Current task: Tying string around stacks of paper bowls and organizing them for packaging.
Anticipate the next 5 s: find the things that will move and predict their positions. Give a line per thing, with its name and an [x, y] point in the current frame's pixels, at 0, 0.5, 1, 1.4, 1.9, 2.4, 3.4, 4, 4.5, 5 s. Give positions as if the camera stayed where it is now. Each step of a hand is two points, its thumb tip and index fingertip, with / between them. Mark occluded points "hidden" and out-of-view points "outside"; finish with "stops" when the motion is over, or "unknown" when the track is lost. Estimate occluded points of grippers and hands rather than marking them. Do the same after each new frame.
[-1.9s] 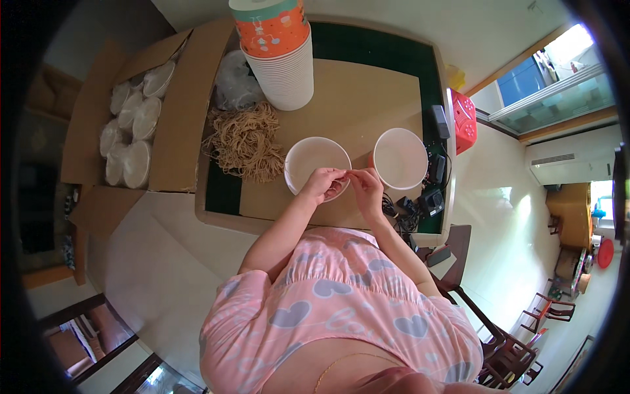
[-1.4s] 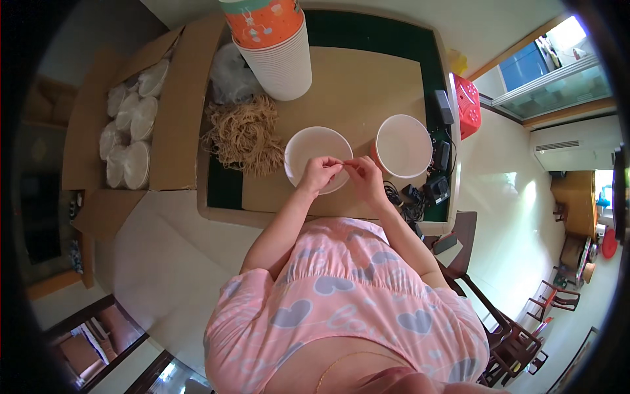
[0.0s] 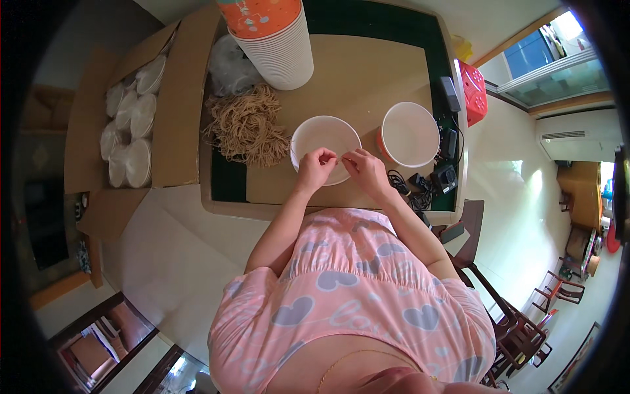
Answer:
orange paper bucket with white inside: [326, 147] [326, 147] [326, 147] [326, 147] [324, 161] [321, 162] [320, 164] [323, 161] [324, 163] [327, 180]
tan paper string: [339, 160] [341, 158] [342, 159] [339, 159] [339, 160] [339, 162] [337, 162] [345, 163] [354, 167] [351, 163]
left hand: [334, 159]/[335, 158] [337, 160]/[336, 159] [336, 160]/[337, 159] [335, 159]/[335, 160] [335, 161]/[334, 160] [333, 162]/[333, 163] [332, 157]/[330, 158] [341, 167]/[338, 166] [348, 170]/[343, 174] [338, 167]/[337, 169]
right hand: [347, 163]/[346, 160] [348, 163]/[347, 161] [348, 162]/[349, 158] [346, 164]/[346, 160] [346, 165]/[347, 159] [345, 167]/[345, 161] [345, 167]/[345, 163] [354, 165]/[354, 158] [361, 170]/[362, 166] [358, 161]/[359, 154]

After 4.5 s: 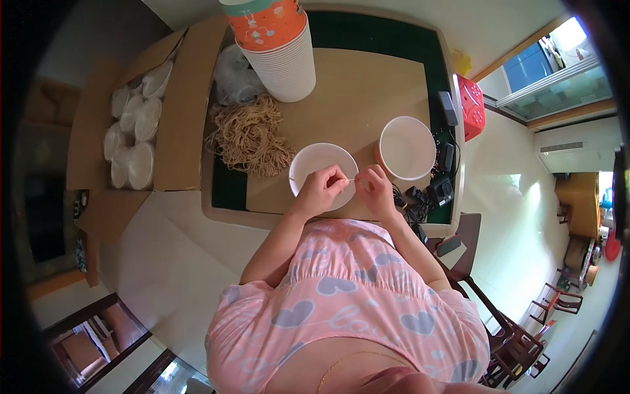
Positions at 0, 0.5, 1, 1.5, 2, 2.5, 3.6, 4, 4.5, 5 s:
orange paper bucket with white inside: [323, 174] [326, 190] [332, 200] [321, 165] [381, 68] stops
orange paper bucket with white inside: [407, 148] [407, 148] [407, 148] [407, 148] [407, 148] [407, 148] [351, 165] stops
tan paper string: [351, 179] [349, 175] [343, 166] hidden hidden hidden hidden hidden hidden hidden
left hand: [346, 181]/[341, 185] [336, 178]/[335, 180] [299, 179]/[302, 182] [290, 152]/[302, 148] [355, 68]/[351, 48] [360, 93]/[359, 68] [270, 169]/[269, 165] [265, 147]/[262, 146] [258, 115]/[256, 114] [312, 160]/[310, 158]
right hand: [359, 182]/[360, 178] [356, 174]/[357, 167] [356, 165]/[354, 169] [355, 148]/[350, 143] [409, 72]/[402, 62] [411, 91]/[408, 79] [379, 160]/[379, 144] [395, 162]/[400, 150] [408, 173]/[409, 163] [348, 174]/[335, 172]

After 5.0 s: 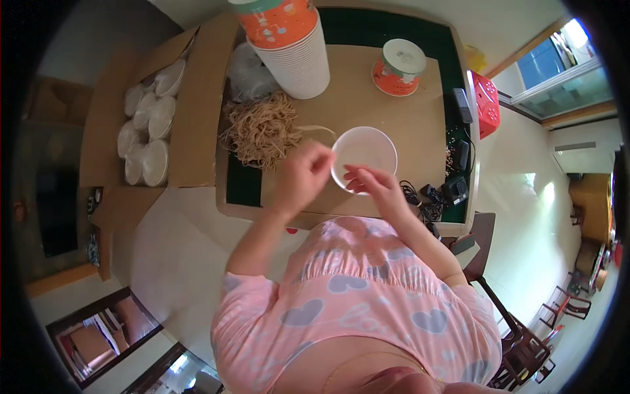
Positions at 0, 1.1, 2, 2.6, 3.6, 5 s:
tan paper string: [317, 129] [395, 174] [379, 178] [383, 195] [373, 183] [385, 164]
left hand: [327, 157]/[325, 155] [383, 188]/[384, 182] [377, 175]/[370, 179] [378, 169]/[380, 164] [378, 167]/[378, 169] [387, 168]/[385, 170]
right hand: [363, 171]/[350, 169] [404, 170]/[399, 172] [380, 183]/[383, 182] [391, 172]/[392, 173] [373, 193]/[372, 186] [388, 165]/[389, 163]

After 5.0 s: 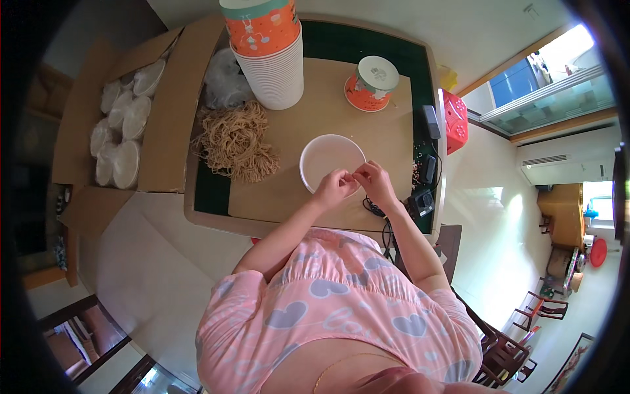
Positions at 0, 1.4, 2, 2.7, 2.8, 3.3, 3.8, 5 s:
tan paper string: [352, 176] [347, 176] [334, 184] stops
left hand: [354, 180]/[352, 182] [343, 177]/[344, 176] [327, 183]/[327, 182] [330, 183]/[331, 183] [330, 183]/[331, 183] [327, 182]/[327, 182] stops

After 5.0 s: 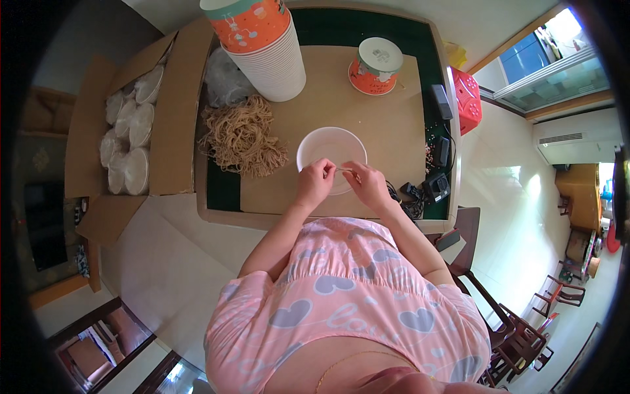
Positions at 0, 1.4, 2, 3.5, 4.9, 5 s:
orange paper bucket with white inside: [332, 160] [344, 170] [353, 154] [353, 155] [333, 131] [336, 128]
tan paper string: [342, 169] [332, 142] [332, 186] [379, 188] [349, 150] [357, 147]
left hand: [334, 169]/[333, 169] [310, 151]/[315, 157] [317, 155]/[323, 159] [375, 186]/[377, 189] [351, 148]/[349, 144] [357, 146]/[356, 143]
right hand: [346, 175]/[346, 171] [356, 138]/[353, 134] [341, 210]/[337, 206] [373, 196]/[378, 187] [360, 157]/[359, 155] [368, 156]/[367, 154]

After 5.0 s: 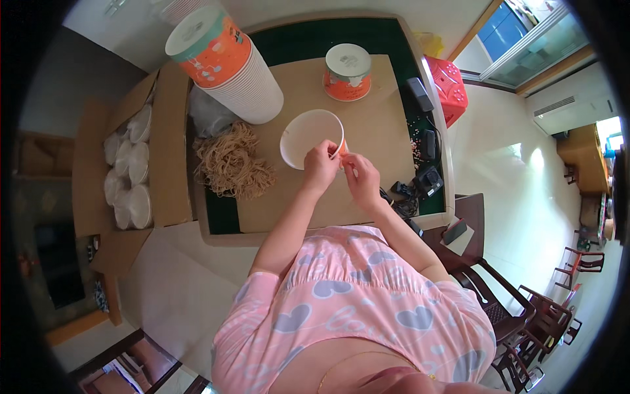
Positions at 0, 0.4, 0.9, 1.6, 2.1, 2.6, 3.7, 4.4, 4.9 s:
orange paper bucket with white inside: [314, 141] [323, 136] [323, 138] [305, 170] [300, 178] [303, 172] [315, 169] [324, 173] [325, 174]
tan paper string: [338, 156] [351, 149] [350, 151] [337, 183] [323, 176] [324, 176] [328, 182] [307, 166] [307, 164]
left hand: [338, 155]/[336, 151] [347, 153]/[347, 148] [351, 156]/[350, 151] [329, 178]/[329, 178] [321, 175]/[320, 174] [328, 186]/[326, 183] [338, 196]/[327, 186] [346, 189]/[345, 188] [344, 188]/[342, 187]
right hand: [348, 162]/[347, 161] [356, 153]/[358, 153] [352, 154]/[354, 153] [339, 187]/[340, 187] [325, 179]/[326, 172] [325, 172]/[327, 170] [334, 183]/[336, 181] [354, 173]/[353, 170] [369, 166]/[367, 165]

